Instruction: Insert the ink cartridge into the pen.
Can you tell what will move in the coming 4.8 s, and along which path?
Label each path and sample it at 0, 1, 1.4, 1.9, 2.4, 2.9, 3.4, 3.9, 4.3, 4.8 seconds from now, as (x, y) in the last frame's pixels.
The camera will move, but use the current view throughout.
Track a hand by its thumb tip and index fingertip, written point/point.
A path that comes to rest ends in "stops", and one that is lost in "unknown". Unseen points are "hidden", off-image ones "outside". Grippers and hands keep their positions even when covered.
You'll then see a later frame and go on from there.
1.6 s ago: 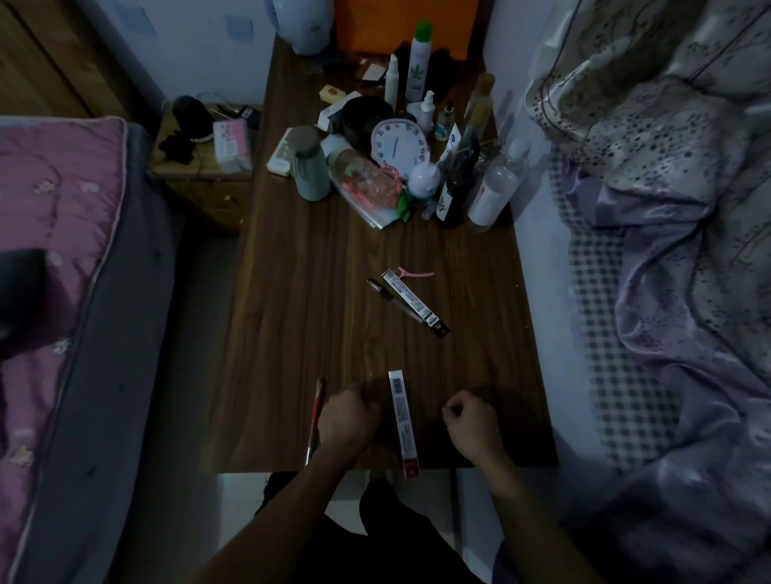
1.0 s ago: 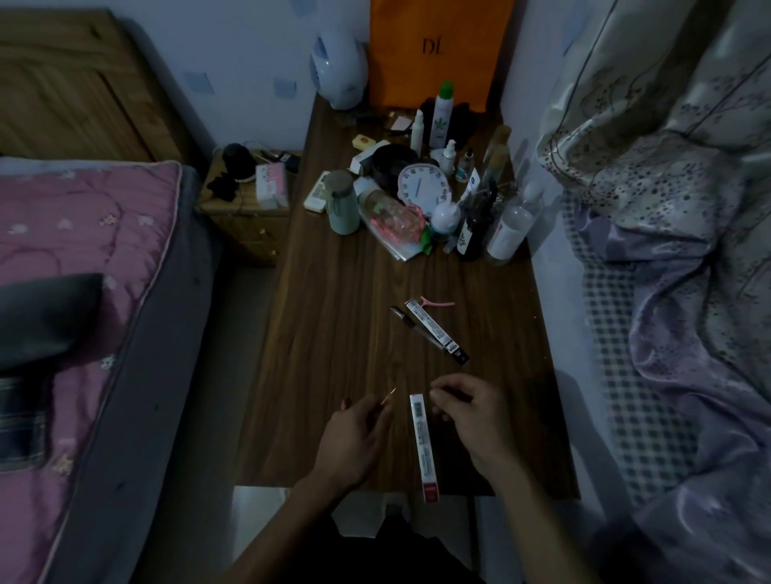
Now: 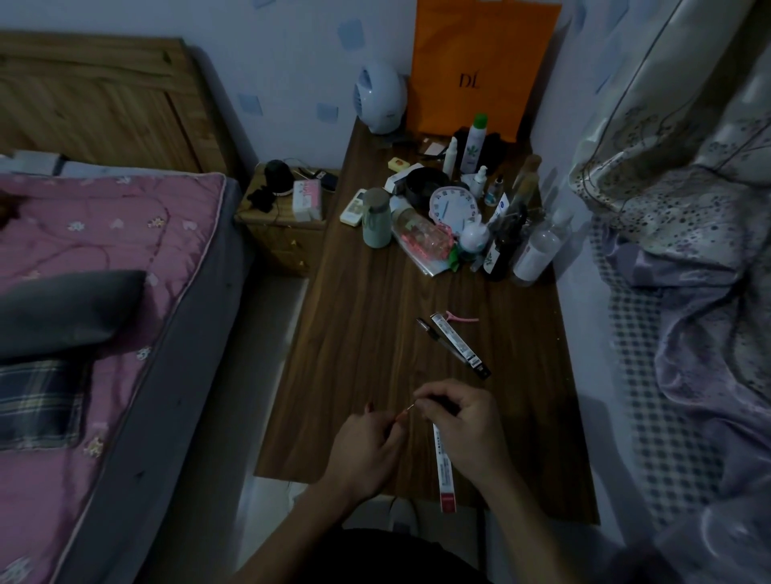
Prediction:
thin red ink refill: (406, 411) (399, 423) (401, 419) (426, 420) (438, 422) (505, 441) (522, 443) (517, 416) (523, 391) (514, 386)
long white refill box with red end: (443, 461) (443, 461) (443, 461) (443, 461) (443, 461) (443, 456) (448, 445) (437, 456) (443, 473) (432, 462)
left hand: (406, 412)/(395, 443) (399, 424)/(388, 459) (400, 421)/(390, 457) (422, 427)/(410, 454) (432, 434)/(422, 461) (451, 444)/(438, 446) (454, 447)/(446, 447) (464, 416)/(472, 438) (475, 432)/(485, 444) (461, 433)/(472, 437)
right hand: (418, 401)/(413, 393) (411, 415)/(404, 407) (407, 411)/(401, 405) (439, 411)/(438, 402) (441, 413)/(435, 410) (522, 413)/(513, 406) (532, 410)/(520, 408) (533, 385)/(521, 384) (545, 365)/(537, 365) (531, 359)/(524, 358)

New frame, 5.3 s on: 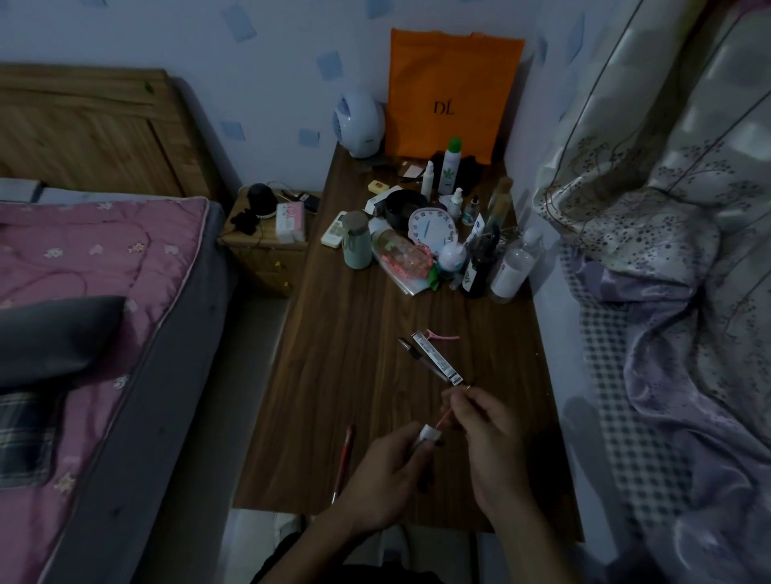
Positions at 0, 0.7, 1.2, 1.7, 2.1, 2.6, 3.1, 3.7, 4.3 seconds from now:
long white refill box with red end: (401, 479) (391, 483) (388, 482) (387, 482) (384, 485) (388, 482) (385, 482) (384, 479) (393, 460)
left hand: (434, 438)/(437, 451) (431, 431)/(438, 445) (429, 424)/(440, 440) (428, 434)/(438, 442) (430, 438)/(438, 440) (422, 442)/(422, 466) (424, 443)/(420, 468) (417, 433)/(425, 458) (398, 456)/(404, 479)
right hand: (452, 396)/(444, 390) (442, 417)/(442, 406) (427, 428)/(427, 424) (427, 431)/(426, 421) (426, 430)/(424, 425) (451, 408)/(451, 385) (421, 430)/(419, 414) (415, 430)/(413, 414) (415, 428)/(413, 419)

